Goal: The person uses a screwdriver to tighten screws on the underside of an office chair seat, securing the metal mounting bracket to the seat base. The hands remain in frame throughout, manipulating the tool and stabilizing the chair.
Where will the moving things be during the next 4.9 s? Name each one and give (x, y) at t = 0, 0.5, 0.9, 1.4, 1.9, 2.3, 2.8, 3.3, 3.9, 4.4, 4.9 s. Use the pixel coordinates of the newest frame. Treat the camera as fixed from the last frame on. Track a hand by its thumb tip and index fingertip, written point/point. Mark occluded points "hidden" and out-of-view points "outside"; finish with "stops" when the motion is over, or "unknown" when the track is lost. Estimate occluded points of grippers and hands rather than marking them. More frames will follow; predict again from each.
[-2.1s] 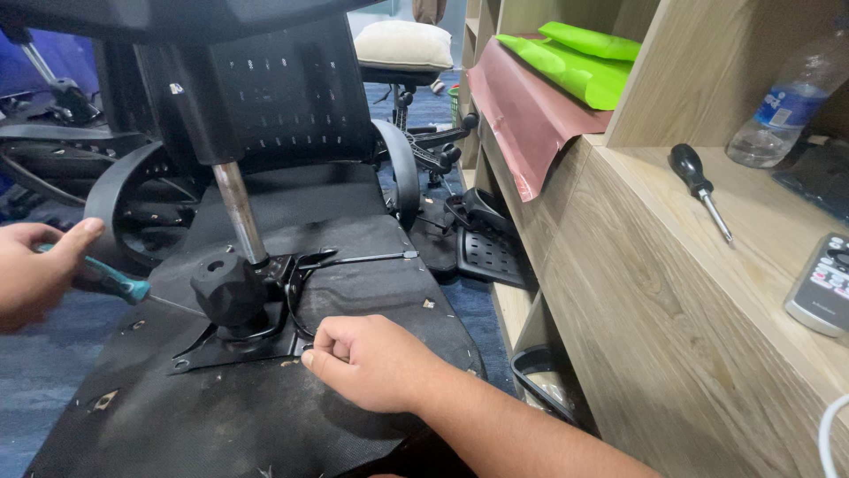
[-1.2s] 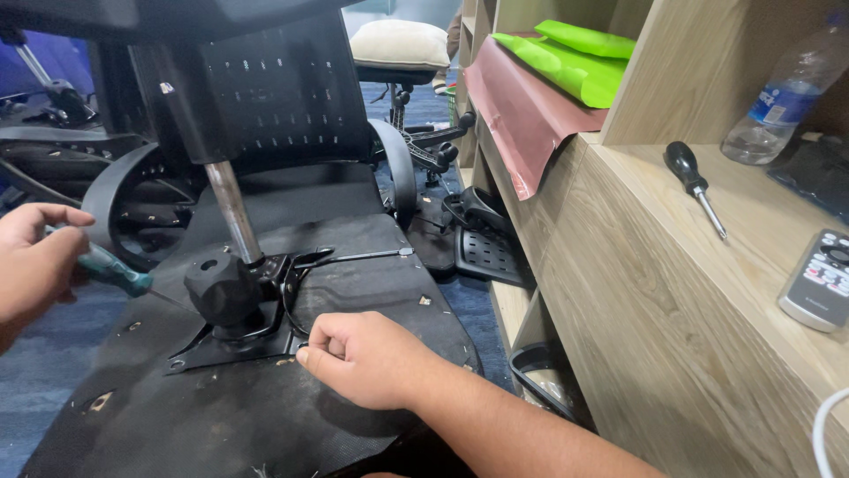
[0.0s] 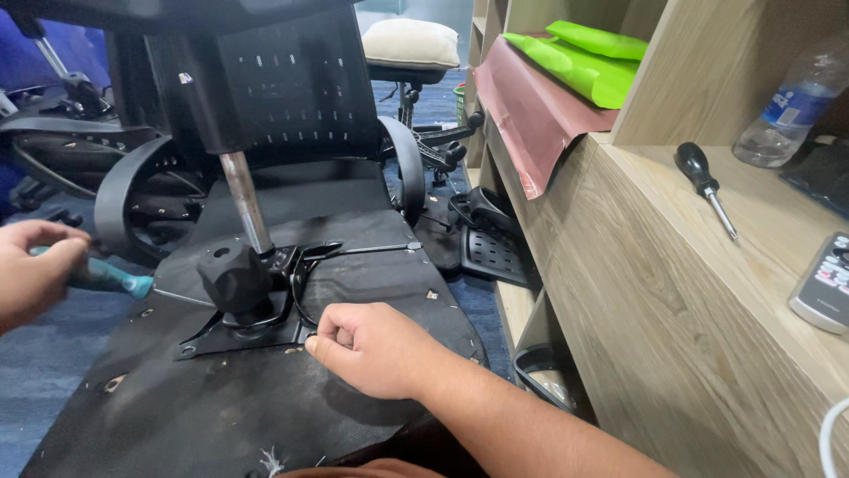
teal-handled screwdriver: (133, 283) (138, 279) (140, 275) (136, 276) (142, 273) (143, 272) (146, 270) (136, 276) (135, 274) (138, 274) (142, 269)
left hand: (82, 246)/(82, 244) (98, 245)/(85, 249) (91, 220)/(94, 237) (93, 229)/(86, 238) (102, 229)/(93, 211) (95, 224)/(99, 210) (90, 228)/(78, 211) (80, 212)/(70, 228) (93, 230)/(90, 229) (101, 226)/(101, 226) (108, 240)/(103, 211)

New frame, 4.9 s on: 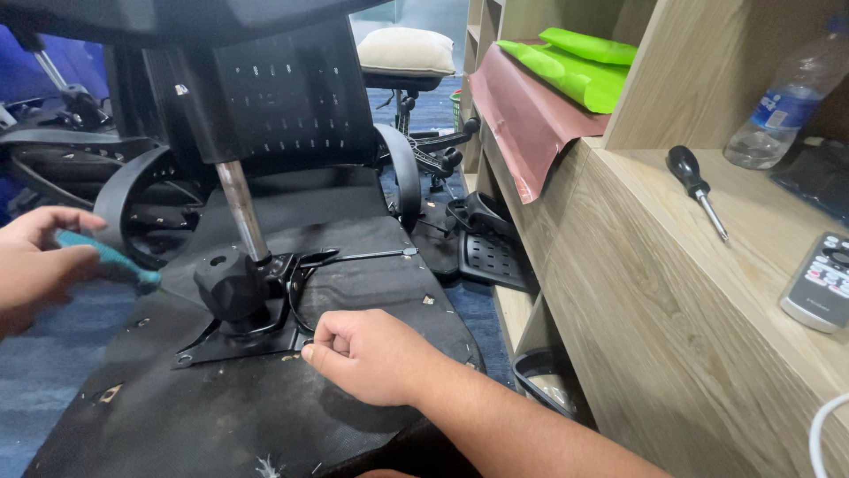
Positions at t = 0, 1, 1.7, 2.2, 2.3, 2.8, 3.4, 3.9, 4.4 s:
teal-handled screwdriver: (141, 278) (138, 284) (147, 275) (146, 277) (141, 278) (143, 277) (153, 264) (162, 258) (165, 265)
left hand: (106, 250)/(102, 221) (97, 236)/(97, 250) (103, 237)/(88, 213) (98, 243)/(106, 224) (108, 231)/(103, 230) (110, 207)/(104, 199) (103, 202)/(115, 210) (130, 197)/(130, 198) (117, 193)/(138, 219)

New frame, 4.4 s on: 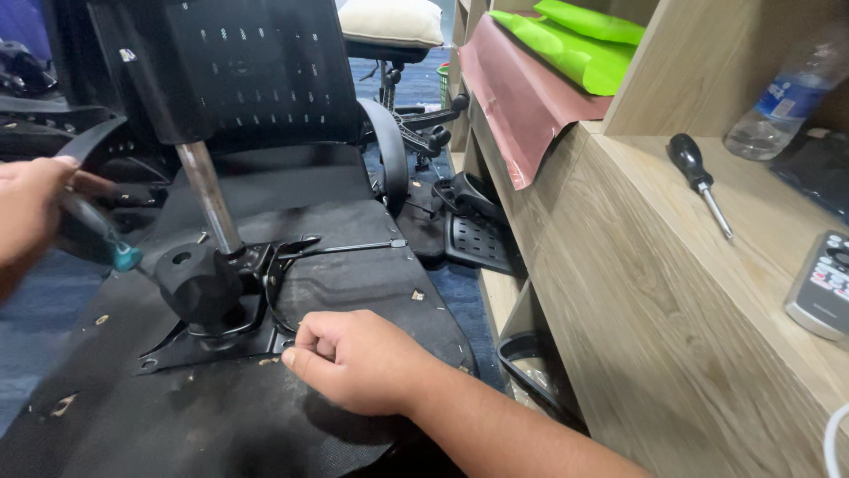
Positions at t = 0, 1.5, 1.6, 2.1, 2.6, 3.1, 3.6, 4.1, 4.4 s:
teal-handled screwdriver: (121, 251) (106, 259) (104, 260) (100, 259) (102, 257) (98, 262) (100, 257) (112, 250) (112, 249)
left hand: (57, 169)/(86, 199) (66, 197)/(40, 223) (59, 211)/(50, 221) (61, 213)/(36, 193) (52, 195)/(47, 208) (54, 214)/(52, 211) (50, 196)/(53, 207) (71, 175)/(62, 189) (77, 193)/(82, 176)

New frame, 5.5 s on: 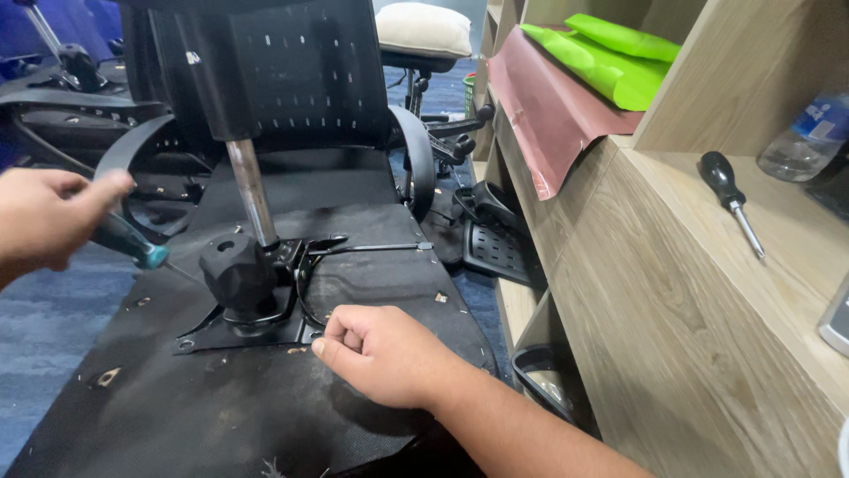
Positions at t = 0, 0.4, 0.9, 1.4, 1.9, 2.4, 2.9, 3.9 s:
teal-handled screwdriver: (147, 251) (150, 246) (146, 254) (143, 277) (141, 272) (141, 267) (146, 267) (151, 252)
left hand: (118, 192)/(101, 224) (97, 191)/(120, 192) (97, 207)/(115, 206) (118, 213)/(105, 243) (101, 216)/(115, 231) (100, 197)/(114, 232) (115, 224)/(102, 244) (124, 193)/(130, 204)
right hand: (316, 351)/(333, 359) (321, 346)/(339, 355) (319, 346)/(338, 356) (322, 352)/(342, 354) (328, 315)/(344, 324) stops

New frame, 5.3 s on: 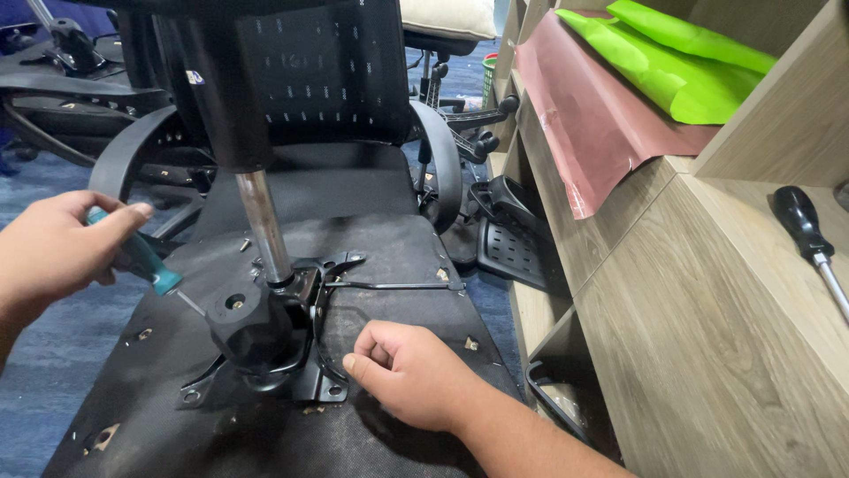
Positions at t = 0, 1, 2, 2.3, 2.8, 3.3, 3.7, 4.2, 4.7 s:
teal-handled screwdriver: (159, 275) (156, 273) (149, 284) (159, 279) (157, 283) (160, 288) (162, 277) (137, 311) (145, 307)
left hand: (141, 216)/(123, 234) (136, 191)/(135, 219) (134, 228)/(111, 255) (134, 216)/(145, 228) (136, 225)/(134, 234) (153, 238)/(138, 244) (144, 225)/(133, 226) (139, 287)/(77, 287) (95, 274)/(82, 229)
right hand: (348, 366)/(362, 372) (346, 364)/(358, 371) (348, 362)/(360, 370) (347, 365)/(359, 370) (349, 367)/(362, 371) (345, 365)/(361, 370) (380, 320)/(397, 330) (405, 304)/(429, 328) (303, 359)/(310, 300)

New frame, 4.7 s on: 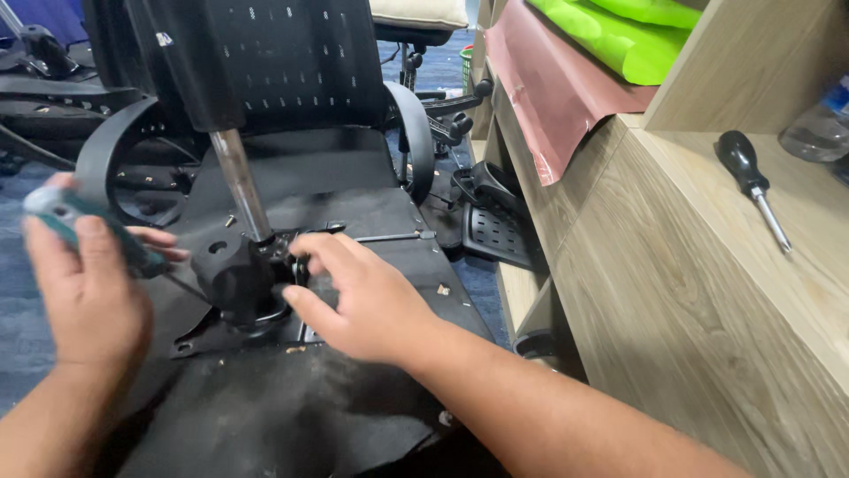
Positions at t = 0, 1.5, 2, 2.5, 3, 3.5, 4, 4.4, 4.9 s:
teal-handled screwdriver: (139, 259) (434, 234) (495, 300) (500, 306) (506, 318) (410, 228) (406, 271) (400, 260) (396, 268)
black office chair seat with metal bracket and wheeled base: (279, 324) (281, 306) (282, 312) (277, 327) (281, 337) (276, 323) (273, 378) stops
left hand: (92, 223)/(79, 187) (206, 321)/(174, 291) (159, 339)/(116, 372) (142, 358)/(100, 389) (137, 363)/(108, 395) (128, 376)/(60, 342) (333, 400)/(340, 316) (354, 356)/(351, 285) (344, 349)/(356, 317)
right hand: (285, 293)/(290, 243) (497, 202)/(467, 210) (444, 272)/(450, 271) (449, 300)/(457, 291) (467, 324)/(473, 309) (427, 157)/(409, 193) (406, 214)/(435, 216) (388, 226)/(428, 211) (404, 224)/(447, 185)

